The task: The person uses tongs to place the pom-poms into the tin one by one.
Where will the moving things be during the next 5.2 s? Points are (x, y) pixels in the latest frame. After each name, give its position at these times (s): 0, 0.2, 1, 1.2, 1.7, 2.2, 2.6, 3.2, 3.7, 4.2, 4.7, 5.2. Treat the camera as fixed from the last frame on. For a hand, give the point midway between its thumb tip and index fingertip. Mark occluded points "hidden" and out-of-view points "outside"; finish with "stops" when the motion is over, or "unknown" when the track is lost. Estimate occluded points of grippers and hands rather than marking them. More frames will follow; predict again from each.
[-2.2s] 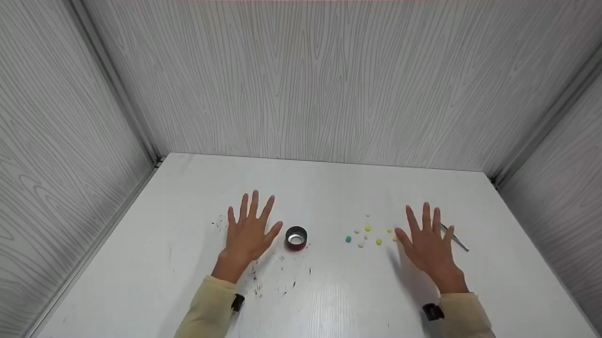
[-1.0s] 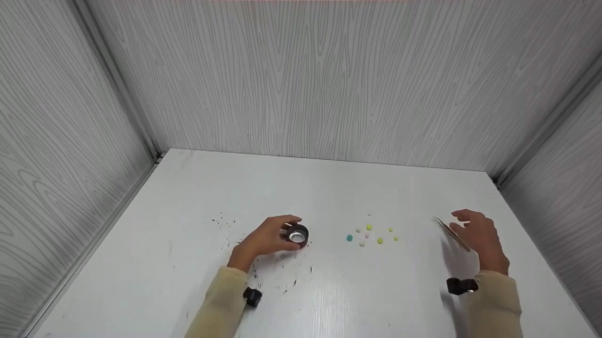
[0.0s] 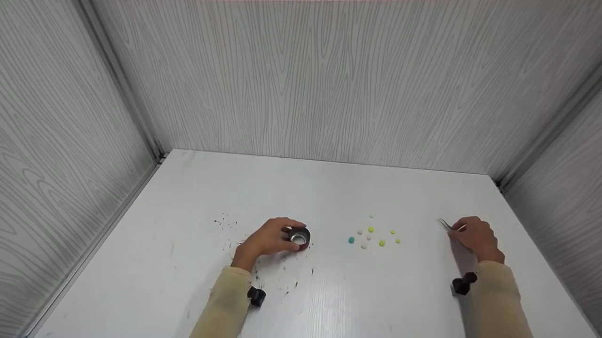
metal tweezers: (453, 231) (452, 231) (413, 214) (398, 217) (386, 221) (381, 225) (379, 228) (378, 230) (376, 229) (365, 224) (346, 224) (336, 225)
white pom-pom: (360, 232) (360, 232) (360, 232) (360, 232) (360, 232) (360, 232) (360, 232) (360, 232) (359, 232) (347, 227) (329, 226) (318, 227)
right hand: (447, 228) (448, 227) (408, 211) (393, 214) (381, 217) (376, 222) (374, 224) (375, 226) (373, 225) (360, 221) (341, 221) (331, 222)

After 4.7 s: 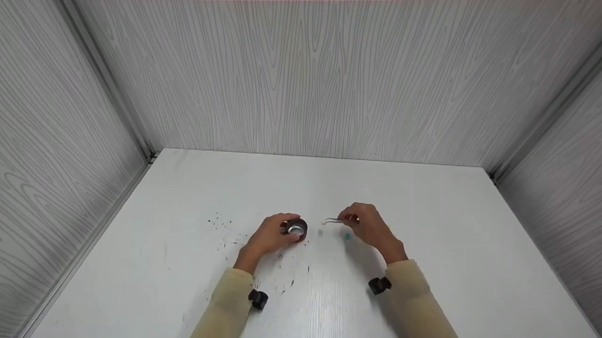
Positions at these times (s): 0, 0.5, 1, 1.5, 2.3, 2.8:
metal tweezers: (340, 221) (331, 221) (323, 222) (320, 224) (320, 224) (341, 214)
white pom-pom: (324, 223) (313, 224) (305, 226) (302, 227) (299, 231) (299, 231)
right hand: (336, 217) (326, 218) (321, 218) (316, 220) (317, 220) (334, 211)

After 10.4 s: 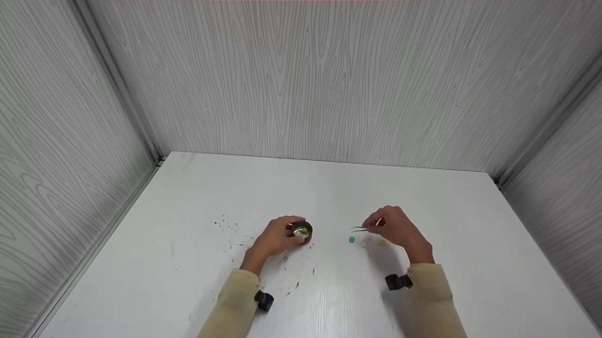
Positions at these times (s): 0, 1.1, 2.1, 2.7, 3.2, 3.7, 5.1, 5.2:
metal tweezers: (368, 227) (368, 232) (368, 235) (369, 235) (369, 233) (363, 231) (332, 228) (330, 228)
blue pom-pom: (352, 239) (352, 239) (353, 239) (355, 240) (354, 238) (348, 232) (317, 231) (314, 231)
right hand: (363, 224) (363, 228) (364, 231) (365, 232) (364, 229) (358, 226) (326, 223) (323, 223)

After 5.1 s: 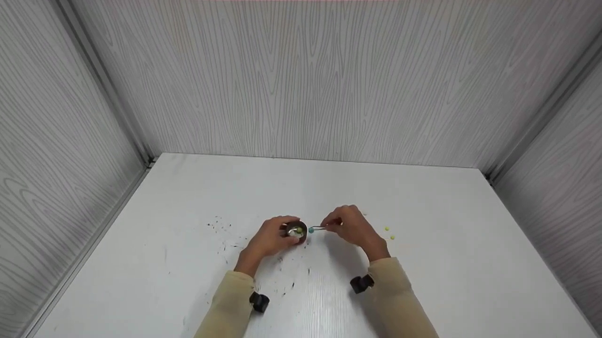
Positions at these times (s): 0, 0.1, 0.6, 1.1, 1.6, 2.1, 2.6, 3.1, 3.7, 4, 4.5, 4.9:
metal tweezers: (326, 227) (325, 227) (319, 226) (318, 226) (331, 226) (346, 226) (363, 225) (376, 229) (378, 236) stops
blue pom-pom: (311, 230) (309, 230) (304, 229) (299, 234) stops
right hand: (320, 223) (318, 222) (312, 222) (312, 222) (324, 223) (340, 223) (358, 222) (369, 226) (372, 232) stops

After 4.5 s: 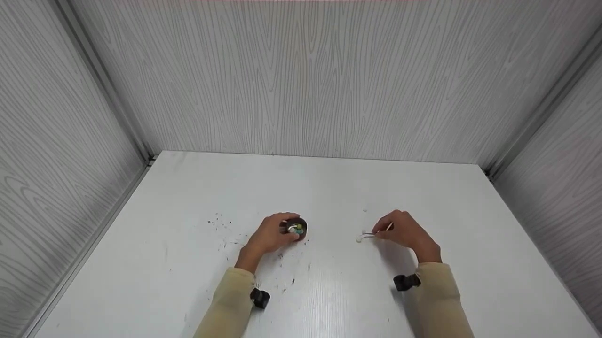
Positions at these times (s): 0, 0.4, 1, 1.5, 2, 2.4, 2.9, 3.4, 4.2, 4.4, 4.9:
metal tweezers: (375, 234) (375, 234) (375, 232) (367, 228) (356, 225) (346, 222) (331, 221) (320, 222) (327, 219) (332, 219) (346, 220)
white pom-pom: (359, 239) (358, 240) (359, 236) (351, 233) (340, 229) (328, 227) (314, 226) (304, 225) (297, 229) stops
right hand: (372, 230) (371, 230) (369, 228) (363, 224) (351, 221) (341, 219) (326, 217) (315, 216) (322, 214) (327, 214) (340, 217)

